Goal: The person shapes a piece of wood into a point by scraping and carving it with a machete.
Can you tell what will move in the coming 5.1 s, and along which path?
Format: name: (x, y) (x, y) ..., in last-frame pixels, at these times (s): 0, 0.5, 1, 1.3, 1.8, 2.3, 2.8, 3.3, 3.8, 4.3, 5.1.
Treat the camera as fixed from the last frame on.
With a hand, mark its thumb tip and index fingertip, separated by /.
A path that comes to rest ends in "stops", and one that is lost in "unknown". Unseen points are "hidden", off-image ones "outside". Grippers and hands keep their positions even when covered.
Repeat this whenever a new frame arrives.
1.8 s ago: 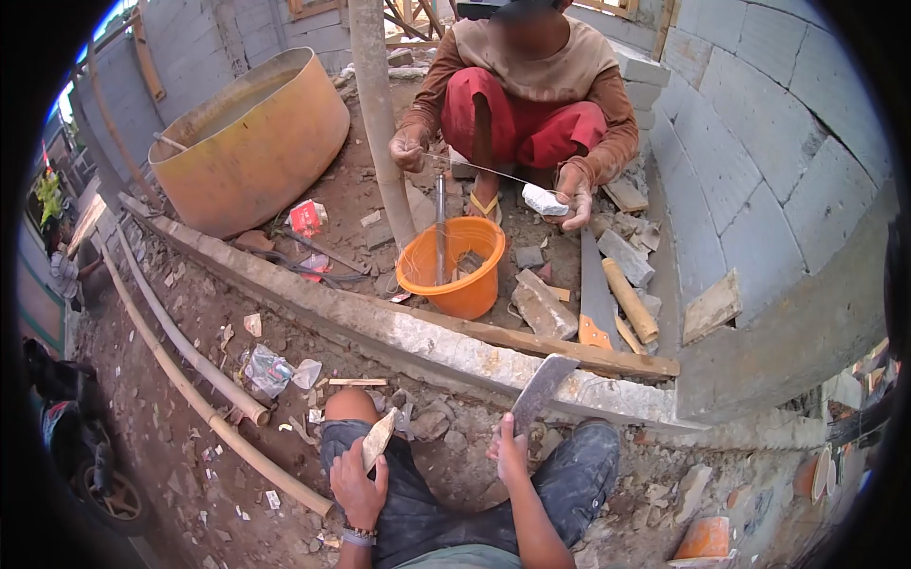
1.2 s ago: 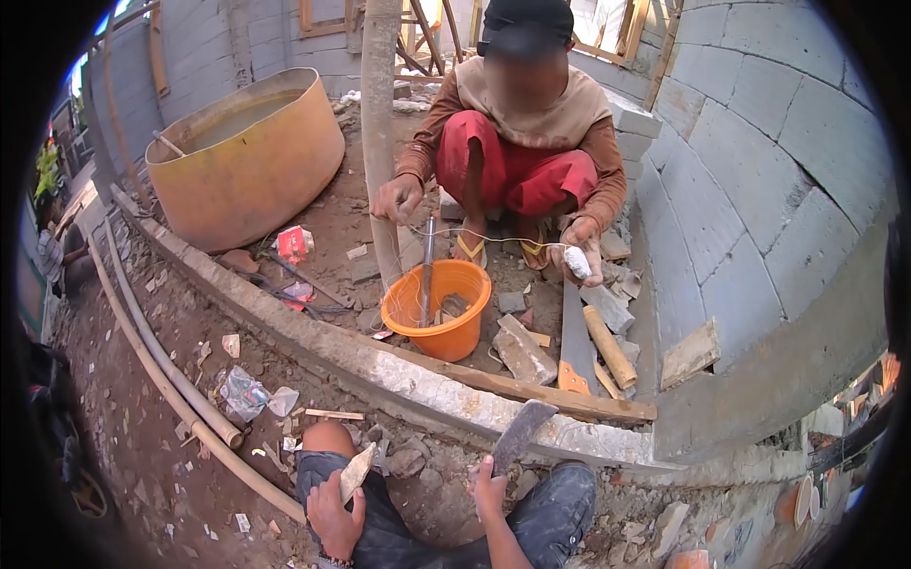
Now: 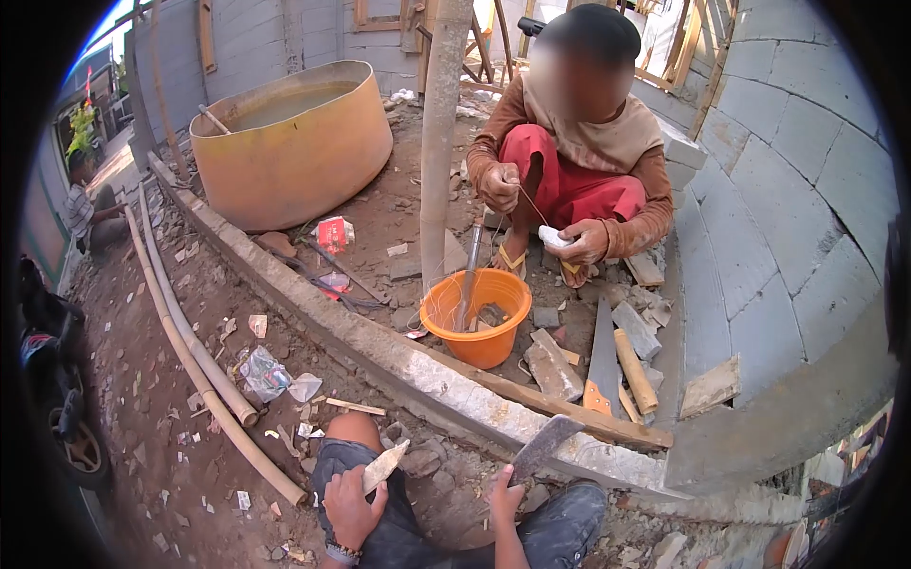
pointed wooden stake: (383, 467) (381, 465) (375, 466) (192, 401) (348, 466) (348, 464) (346, 456) stops
machete: (539, 450) (536, 451) (540, 442) (532, 448) (548, 424) (686, 261) (523, 453) stops
left hand: (383, 486)/(364, 473) (382, 484)/(362, 471) (376, 482)/(357, 467) (202, 425)/(221, 418) (342, 483)/(326, 470) (353, 484)/(332, 469) (353, 475)/(331, 462) stops
right hand: (507, 467)/(491, 483) (507, 467)/(499, 481) (500, 468)/(512, 469) (506, 462)/(503, 470) (529, 452)/(511, 461) (654, 334)/(610, 335) (510, 483)/(486, 490) (508, 476)/(488, 486) (510, 474)/(492, 481) (511, 472)/(493, 484) (511, 473)/(500, 491)

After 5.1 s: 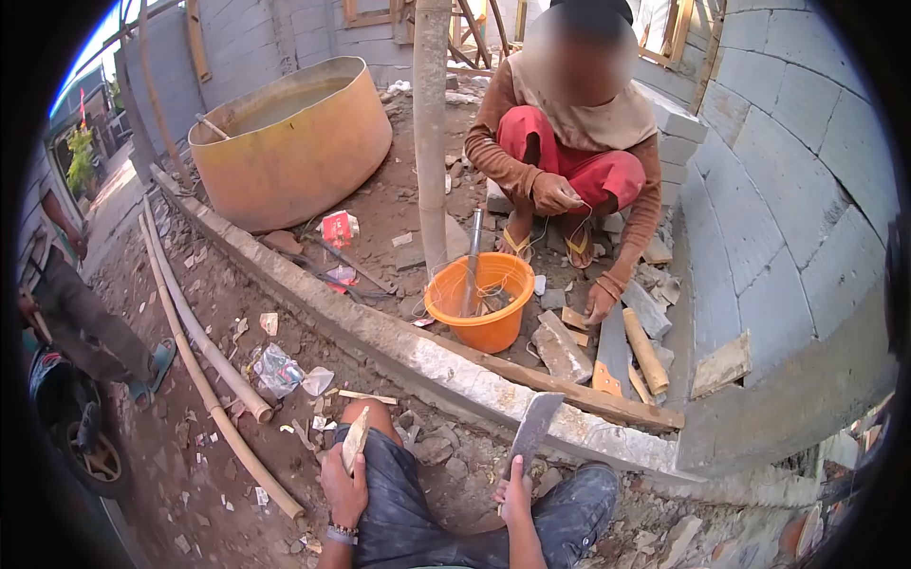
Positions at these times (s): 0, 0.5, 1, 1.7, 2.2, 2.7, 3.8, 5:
pointed wooden stake: (354, 440) (360, 438) (376, 429) (392, 417) (379, 418) (353, 425) (350, 430) (344, 432)
left hand: (360, 457)/(341, 445) (364, 456)/(346, 445) (379, 448)/(361, 435) (392, 433)/(380, 420) (381, 434)/(366, 424) (357, 439)/(344, 431) (354, 444)/(340, 435) (347, 449)/(335, 439)
right hand: (519, 457)/(509, 476) (520, 458)/(512, 479) (522, 461)/(516, 479) (529, 465)/(512, 484) (541, 461)/(516, 486) (535, 458)/(509, 478) stops

